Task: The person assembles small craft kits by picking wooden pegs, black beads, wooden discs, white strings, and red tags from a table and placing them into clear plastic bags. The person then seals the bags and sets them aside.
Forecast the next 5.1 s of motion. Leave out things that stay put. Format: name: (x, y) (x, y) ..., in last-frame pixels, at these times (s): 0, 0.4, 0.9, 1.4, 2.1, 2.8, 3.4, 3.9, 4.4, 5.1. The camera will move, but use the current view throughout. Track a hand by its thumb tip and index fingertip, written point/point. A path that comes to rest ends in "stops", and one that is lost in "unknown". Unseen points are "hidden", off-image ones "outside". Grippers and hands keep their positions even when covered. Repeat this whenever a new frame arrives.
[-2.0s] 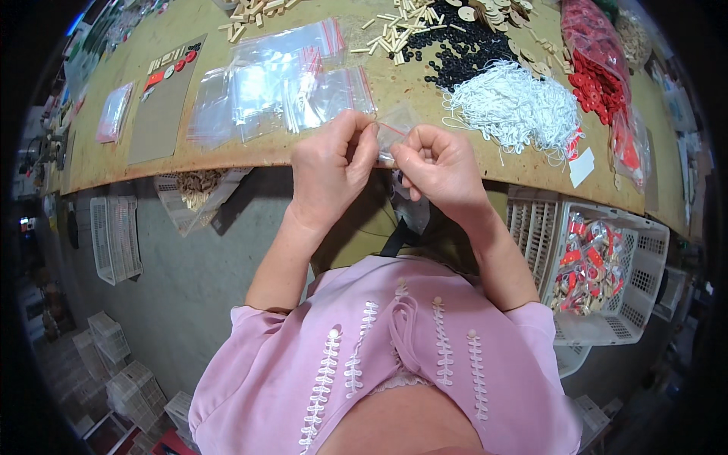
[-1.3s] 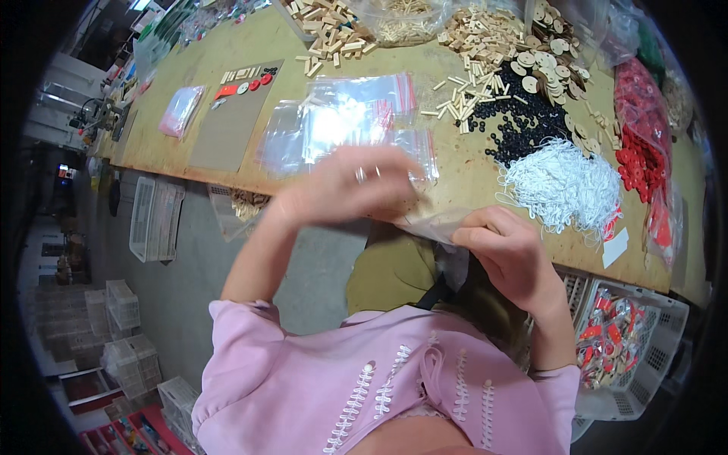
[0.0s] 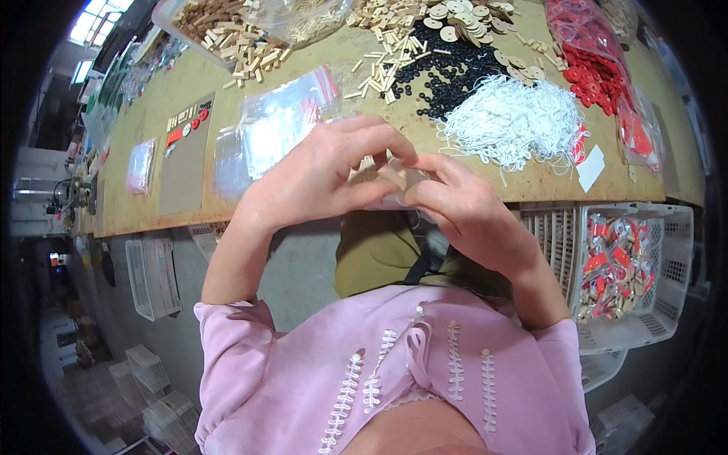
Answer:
small clear zip bag: (394, 190) (404, 199) (417, 189) (422, 193) (409, 196) (417, 195) (424, 189) (433, 193) (426, 193) (446, 161)
thick wooden pegs: (391, 175) (408, 198) (419, 204) (422, 206) (409, 209) (413, 207) (418, 208) (427, 212) (418, 213) (436, 179)
small bunch of short wooden pegs: hidden hidden hidden hidden (347, 57) (425, 170) (426, 197) (433, 203) (427, 202) (443, 172)
thin wooden dowels: hidden hidden hidden hidden hidden hidden hidden (351, 95) (380, 109) (452, 152)
left hand: (390, 180)/(398, 163) (381, 51)/(374, 41) (381, 27)/(388, 13) (310, 45)/(311, 43) (349, 58)/(343, 51) (399, 155)/(403, 143) (371, 66)/(358, 68) (352, 82)/(341, 80) (353, 89)/(347, 85) (407, 86)/(404, 86)
right hand: (423, 204)/(408, 194) (441, 210)/(430, 203) (446, 203)/(438, 191) (454, 200)/(446, 192) (438, 203)/(435, 197) (438, 192)/(430, 186) (454, 189)/(451, 183) (460, 194)/(457, 191) (455, 192)/(451, 190) (475, 174)/(470, 168)

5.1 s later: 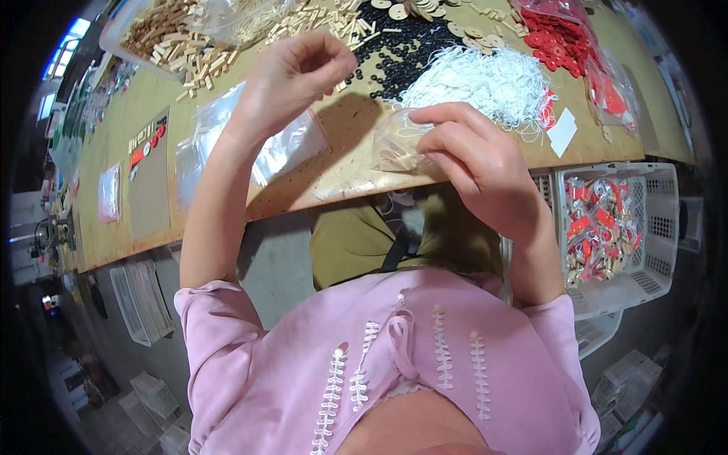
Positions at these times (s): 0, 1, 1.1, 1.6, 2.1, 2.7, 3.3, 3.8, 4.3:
small clear zip bag: (402, 143) (436, 161) (432, 163) (421, 169) (417, 170) (418, 174) (414, 174) (406, 149) (374, 142)
thick wooden pegs: (394, 164) (430, 187) (427, 187) (416, 194) (412, 196) (413, 198) (408, 198) (401, 174) (373, 166)
small bunch of short wooden pegs: (400, 156) (438, 177) (434, 178) (421, 183) (417, 184) (418, 185) (413, 185) (407, 161) (376, 154)
handful of black beads: hidden hidden (385, 42) (391, 64) (393, 64) hidden hidden hidden (353, 71)
left hand: (354, 71)/(351, 71) (394, 29)/(399, 36) (380, 29)/(396, 35) (371, 45)/(408, 47) (383, 54)/(412, 49) (348, 27)/(359, 39) (367, 69)/(362, 62) (409, 102)/(411, 101) (316, 17)/(387, 36)
right hand: (435, 153)/(429, 148) (464, 160)/(458, 157) (461, 161)/(455, 158) (448, 164)/(444, 158) (443, 165)/(439, 160) (447, 171)/(443, 166) (448, 170)/(442, 165) (433, 131)/(430, 124) (392, 124)/(385, 115)

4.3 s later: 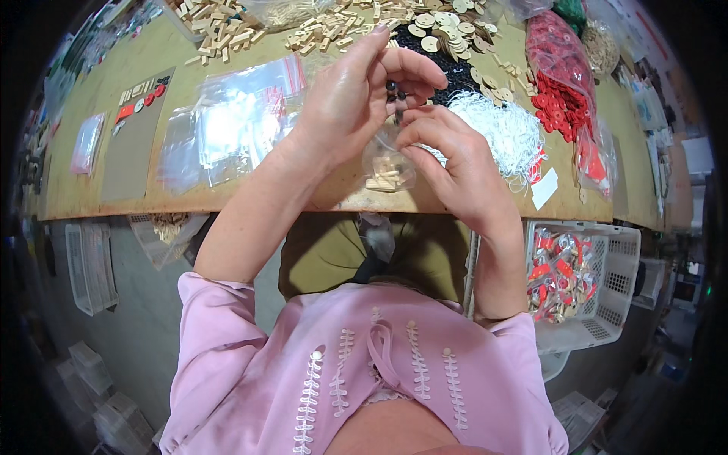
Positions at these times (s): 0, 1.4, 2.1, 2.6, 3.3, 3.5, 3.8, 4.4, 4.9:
small clear zip bag: (388, 163) (457, 162) (488, 164) (521, 179) (525, 153) (522, 155) (523, 155) (524, 156) (533, 156)
handful of black beads: (394, 92) (460, 173) hidden hidden hidden hidden hidden hidden hidden
short wooden peg: hidden hidden hidden (499, 66) (541, 140) (524, 150) (525, 153) (524, 153) (535, 156)
short wooden peg: hidden hidden hidden hidden hidden hidden hidden (512, 86) (524, 74)
left hand: (376, 29)/(435, 71) (417, 31)/(413, 29) (490, 68)/(490, 62) (494, 68)/(488, 58) (532, 119)/(545, 112) (544, 123)/(554, 117) (501, 69)/(506, 68) (508, 78)/(499, 64) (522, 83)/(520, 74)
right hand: (409, 151)/(405, 141) (477, 178)/(478, 172) (501, 185)/(506, 178) (537, 204)/(541, 194) (535, 165)/(536, 159) (531, 170)/(531, 161) (531, 175)/(533, 168) (530, 178)/(536, 171) (543, 176)/(547, 168)

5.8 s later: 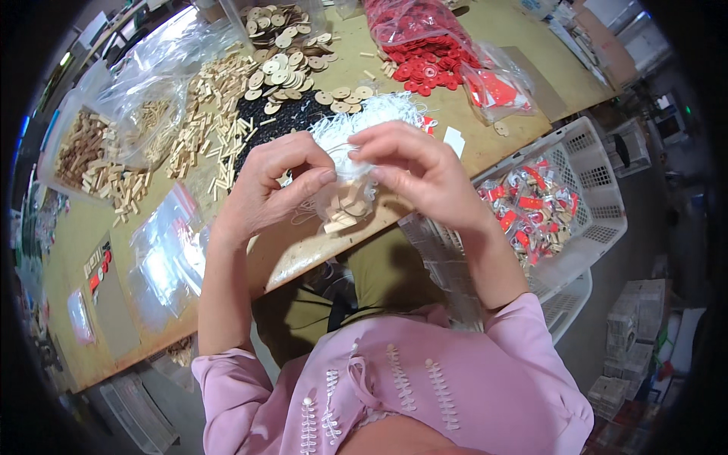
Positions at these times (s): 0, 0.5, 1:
small clear zip bag: (346, 200) (331, 181) (333, 175)
left hand: (330, 178)/(324, 174) (321, 192)/(315, 190) (327, 198)/(314, 194)
right hand: (378, 165)/(364, 152) (425, 93)/(431, 85) (417, 90)/(418, 80)

